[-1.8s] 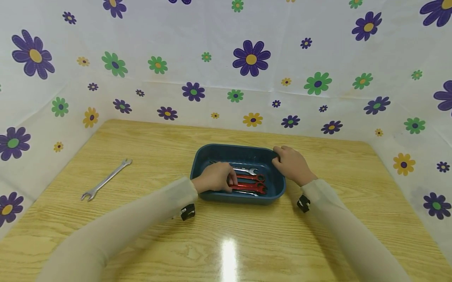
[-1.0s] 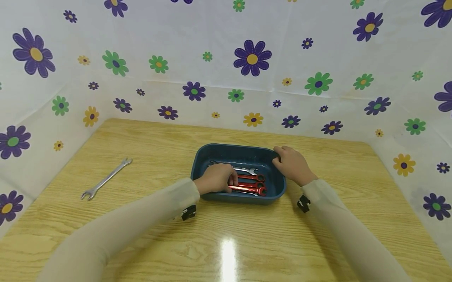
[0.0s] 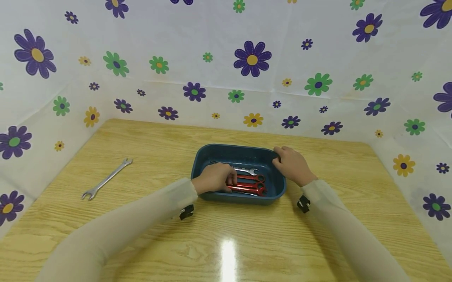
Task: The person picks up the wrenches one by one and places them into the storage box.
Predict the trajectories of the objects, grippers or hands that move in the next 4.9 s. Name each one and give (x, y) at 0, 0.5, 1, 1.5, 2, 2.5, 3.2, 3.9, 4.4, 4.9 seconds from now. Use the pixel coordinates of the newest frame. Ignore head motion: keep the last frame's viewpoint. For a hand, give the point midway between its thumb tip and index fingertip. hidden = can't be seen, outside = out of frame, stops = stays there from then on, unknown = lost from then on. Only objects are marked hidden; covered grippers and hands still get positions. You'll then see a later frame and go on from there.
left hand: (226, 186) (228, 185) (228, 176) (222, 160) (200, 145) (172, 140) (137, 141) (120, 152) (117, 160) (113, 165)

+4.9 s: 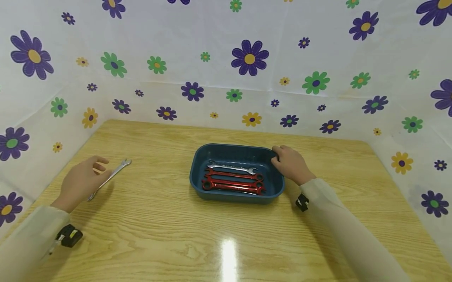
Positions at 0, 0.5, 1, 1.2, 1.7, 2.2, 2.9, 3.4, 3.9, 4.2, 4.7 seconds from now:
left hand: (112, 165) (112, 171) (112, 175) (111, 175) (110, 177) stops

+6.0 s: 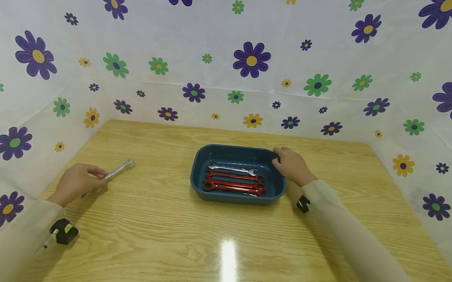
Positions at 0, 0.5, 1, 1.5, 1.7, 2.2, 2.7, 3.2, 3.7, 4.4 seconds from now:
silver double open-end wrench: (107, 177) (107, 172) (115, 168) (124, 163) (130, 162) (142, 156) (162, 152) (185, 150) (210, 153) (224, 162)
left hand: (109, 178) (111, 172) (116, 169) (126, 165) (130, 163) (143, 158) (160, 154) (181, 152) (203, 155) (216, 163)

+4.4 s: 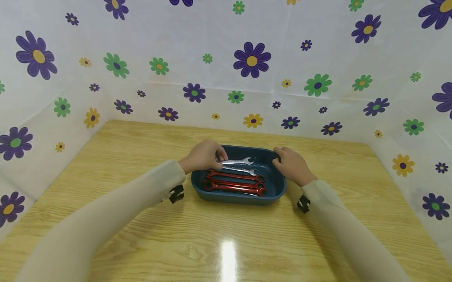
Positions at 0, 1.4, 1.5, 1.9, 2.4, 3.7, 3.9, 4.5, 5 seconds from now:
silver double open-end wrench: (225, 162) (236, 160) (238, 159) (240, 158) (241, 161) (242, 167) (243, 168) stops
left hand: (217, 163) (229, 161) (229, 160) (233, 159) (237, 161) (236, 166) (235, 167) (237, 170) (237, 170)

